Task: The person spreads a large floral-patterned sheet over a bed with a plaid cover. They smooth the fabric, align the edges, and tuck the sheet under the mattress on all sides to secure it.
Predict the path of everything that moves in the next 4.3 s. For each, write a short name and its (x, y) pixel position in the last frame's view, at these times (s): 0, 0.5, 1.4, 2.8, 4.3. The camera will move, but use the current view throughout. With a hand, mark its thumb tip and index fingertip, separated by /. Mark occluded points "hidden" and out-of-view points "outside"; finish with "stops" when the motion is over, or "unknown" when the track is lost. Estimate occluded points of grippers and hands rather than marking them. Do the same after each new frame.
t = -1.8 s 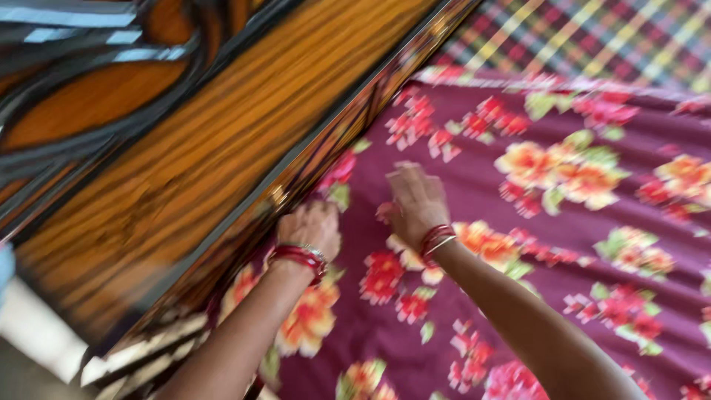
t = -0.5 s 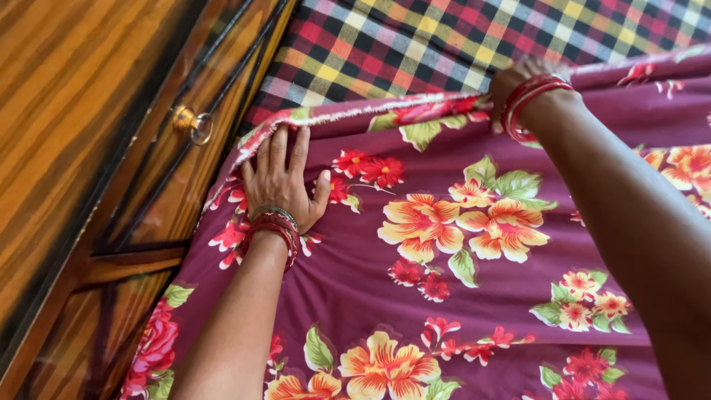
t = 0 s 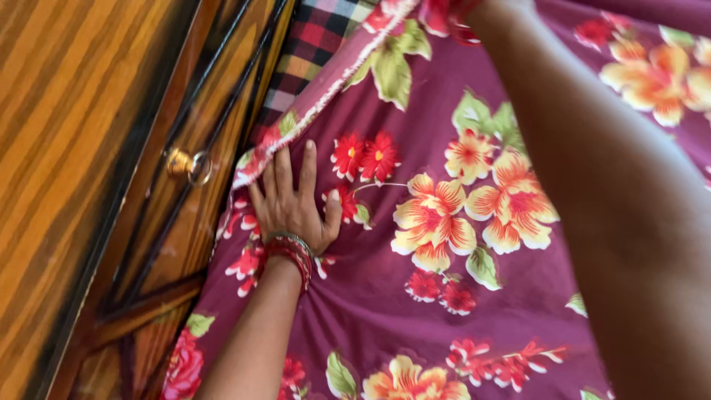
maroon floral bedsheet: (433, 222) (477, 238) (516, 212) (526, 263) (529, 224)
left hand: (331, 191)/(306, 140) (329, 194)/(295, 139) (331, 127)/(291, 81) (346, 184)/(307, 145) (369, 197)/(339, 155)

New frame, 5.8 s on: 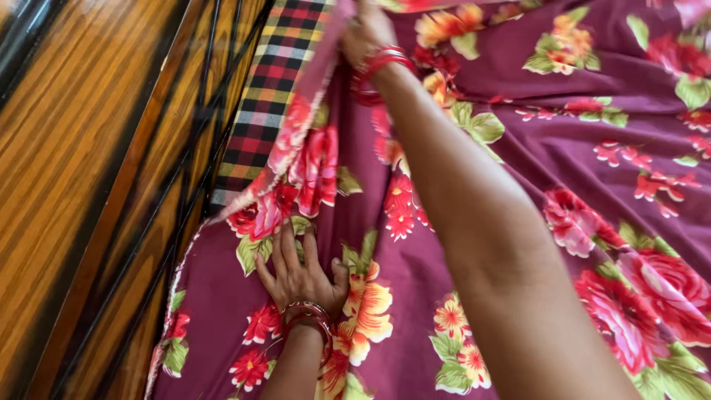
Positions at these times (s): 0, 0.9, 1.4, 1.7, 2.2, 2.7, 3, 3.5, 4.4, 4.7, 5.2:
maroon floral bedsheet: (417, 222) (411, 251) (416, 270) (417, 272) (398, 271) (394, 222) (398, 192) (381, 168) (378, 252) (393, 205) (385, 208)
left hand: (332, 262)/(306, 231) (337, 245)/(306, 213) (264, 189)/(257, 187) (239, 187)/(221, 175) (274, 221)/(257, 223) (265, 167)/(264, 161) (262, 191)/(270, 171) (298, 187)/(251, 168) (287, 233)/(244, 214) (299, 252)/(237, 233) (276, 301)/(240, 278)
right hand: outside/(346, 15) (389, 162)/(426, 128) (405, 163)/(436, 129) (405, 160)/(435, 124) (411, 146)/(442, 109) (421, 105)/(448, 83) (270, 191)/(259, 172) (266, 144)/(263, 125) (248, 219)/(254, 210) (244, 227)/(259, 216) (253, 227)/(265, 211)

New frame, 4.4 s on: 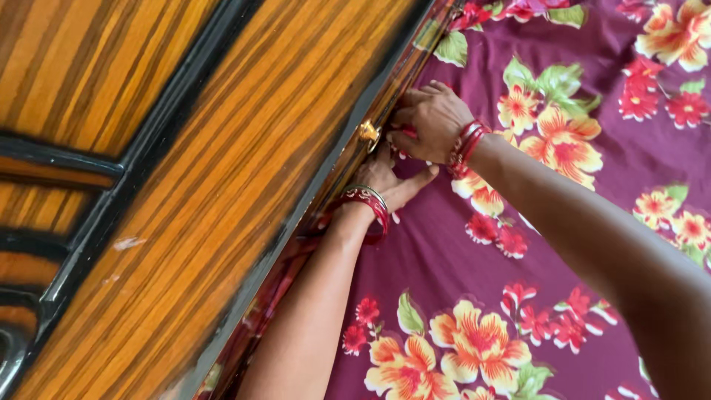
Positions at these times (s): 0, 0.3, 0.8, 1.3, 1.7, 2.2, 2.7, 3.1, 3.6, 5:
maroon floral bedsheet: (522, 233) (571, 194) (562, 193) (621, 259) (626, 266) stops
left hand: (439, 171)/(381, 132) (438, 196)/(377, 148) (418, 234)/(361, 194) (423, 199)/(388, 168) (421, 198)/(408, 156) outside unknown
right hand: (394, 139)/(398, 132) (384, 145)/(396, 140) (387, 148)/(402, 138) (407, 173)/(409, 132) (537, 215)/(529, 192) outside outside unknown

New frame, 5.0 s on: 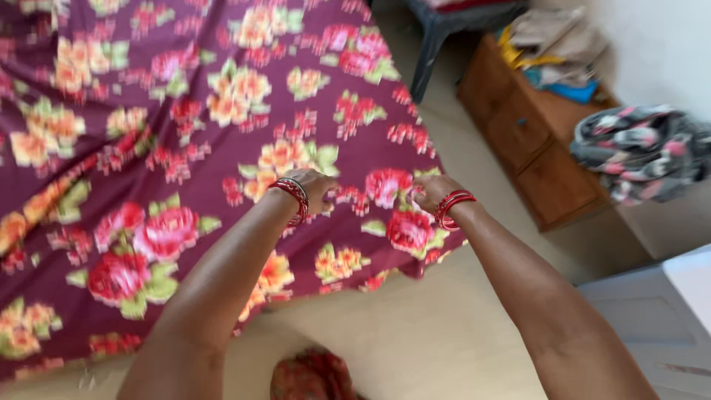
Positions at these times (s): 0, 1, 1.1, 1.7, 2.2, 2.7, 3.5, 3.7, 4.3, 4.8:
maroon floral bedsheet: (200, 144) (228, 163) (229, 166) (233, 162) (221, 145) (177, 145) (95, 141) (81, 138) (67, 143) (117, 145)
left hand: (331, 213)/(335, 192) (378, 226)/(373, 225) (386, 245)/(382, 224) (353, 241)/(382, 228) (350, 237)/(351, 232) (346, 239)/(351, 230) (97, 299)/(90, 277) (100, 291)/(97, 280) (125, 279)/(121, 264) (148, 294)/(145, 292)
right hand: (415, 198)/(415, 187) (444, 178)/(449, 181) (449, 169)/(450, 176) (453, 192)/(444, 189) (419, 216)/(418, 210) (424, 195)/(454, 184) (229, 260)/(220, 244) (197, 284)/(173, 258) (212, 253)/(196, 246) (269, 247)/(259, 231)

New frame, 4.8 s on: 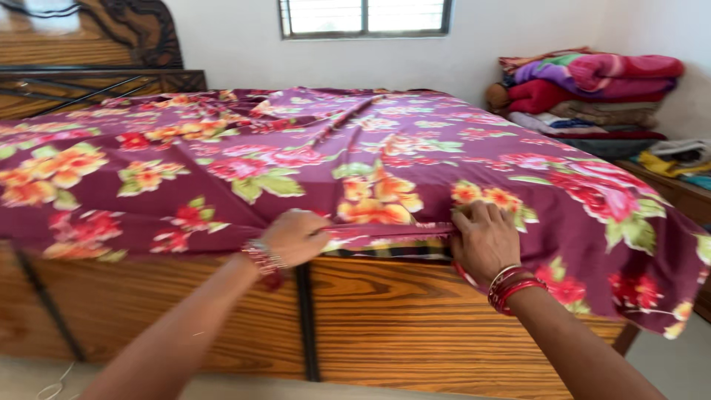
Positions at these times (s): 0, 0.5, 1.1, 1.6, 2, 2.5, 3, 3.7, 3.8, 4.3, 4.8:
maroon floral bedsheet: (333, 161) (367, 161) (412, 175) (422, 180) (429, 194) (440, 210) (436, 203) (437, 190) (441, 190) (446, 189) (429, 202)
left hand: (327, 234)/(321, 237) (482, 262)/(472, 230) (538, 268)/(543, 265) (559, 324)/(543, 271) (534, 328)/(525, 290) (576, 346)/(534, 289) (544, 339)/(522, 288) (574, 331)/(544, 275) (571, 339)/(540, 281) (545, 318)/(525, 269) (599, 332)/(547, 279)
right hand: (455, 236)/(454, 209) (589, 245)/(638, 228) (685, 296)/(691, 299) (607, 283)/(616, 279) (621, 297)/(625, 287) (581, 329)/(611, 287) (601, 326)/(606, 289) (591, 321)/(605, 300) (579, 323)/(587, 291) (554, 320)/(578, 286) (593, 294)/(596, 302)

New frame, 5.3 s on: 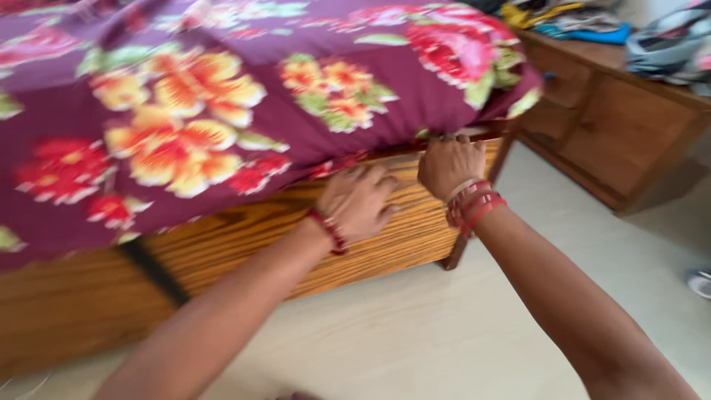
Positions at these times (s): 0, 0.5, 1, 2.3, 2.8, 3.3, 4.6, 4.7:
maroon floral bedsheet: (244, 94) (229, 143) (218, 181) (143, 78) (133, 89) (40, 91) outside outside
left hand: (394, 211)/(388, 185) (253, 252)/(236, 223) (258, 229)/(228, 196) (258, 235)/(229, 208) (331, 222)/(279, 213) (63, 237)/(40, 208) outside outside
right hand: (426, 158)/(438, 152) (347, 245)/(351, 200) (319, 227)/(327, 183) (323, 216)/(322, 164) (344, 220)/(357, 179) (190, 219)/(188, 177) (29, 228)/(52, 175) (9, 230)/(21, 168)

